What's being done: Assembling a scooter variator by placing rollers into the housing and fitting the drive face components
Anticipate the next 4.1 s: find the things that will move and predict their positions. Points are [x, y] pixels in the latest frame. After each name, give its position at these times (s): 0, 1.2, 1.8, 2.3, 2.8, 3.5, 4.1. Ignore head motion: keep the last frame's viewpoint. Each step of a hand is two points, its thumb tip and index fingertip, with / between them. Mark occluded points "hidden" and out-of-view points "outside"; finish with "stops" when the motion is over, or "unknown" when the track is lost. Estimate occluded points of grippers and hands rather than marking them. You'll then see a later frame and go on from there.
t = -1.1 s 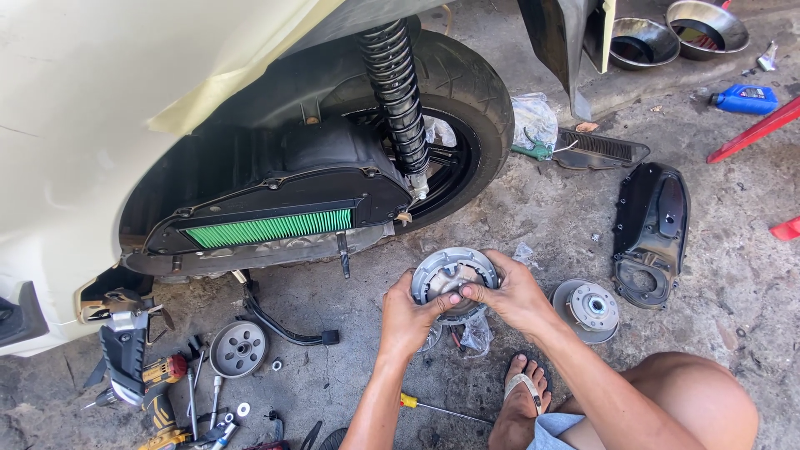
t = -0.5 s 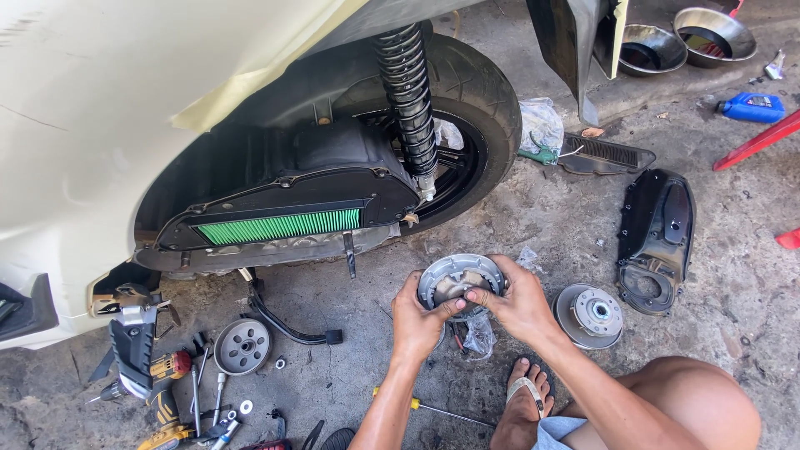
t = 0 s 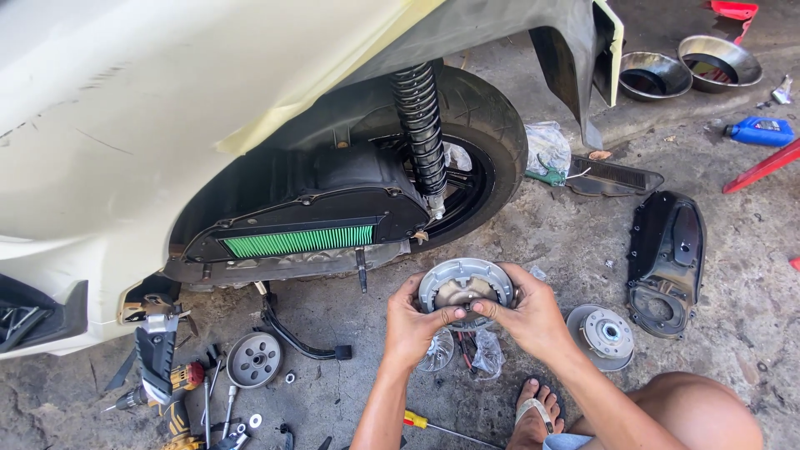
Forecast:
round silver variator pulley assembly: [466, 291] [474, 326] [461, 341] [466, 346] [501, 312] stops
left hand: [468, 312]/[443, 275] [459, 307]/[483, 305] [448, 312]/[467, 319] [443, 311]/[457, 319] [527, 355]/[476, 292] [497, 332]/[470, 305] [508, 335]/[485, 323]
right hand: [471, 305]/[483, 269] [492, 265]/[461, 287] [467, 291]/[464, 312] [466, 291]/[465, 310] [539, 247]/[506, 272] [532, 240]/[500, 275] [537, 240]/[510, 267]

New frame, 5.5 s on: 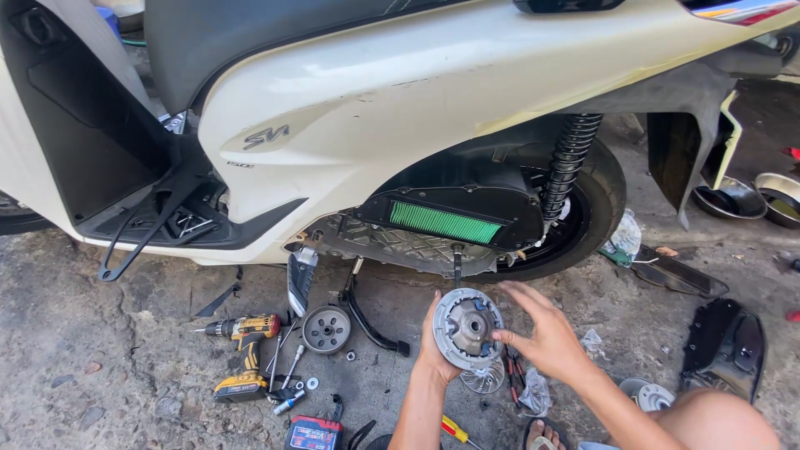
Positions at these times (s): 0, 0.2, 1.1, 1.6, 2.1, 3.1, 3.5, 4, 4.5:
round silver variator pulley assembly: [469, 329] [487, 349] [466, 315] [427, 305] [379, 274] hidden hidden hidden hidden
left hand: [419, 296]/[463, 309] [443, 303]/[488, 320] [458, 322]/[443, 305] [416, 310]/[406, 294] [363, 283]/[359, 283] [345, 248]/[338, 252] [343, 253]/[336, 256] [348, 257]/[341, 256] [351, 260]/[345, 257]
right hand: [487, 339]/[490, 296] [498, 346]/[502, 314] [469, 328]/[485, 305] [470, 316]/[462, 265] [392, 277]/[392, 262] [392, 281]/[392, 271] [457, 351]/[454, 345] [354, 248]/[373, 263] [361, 255]/[384, 265]

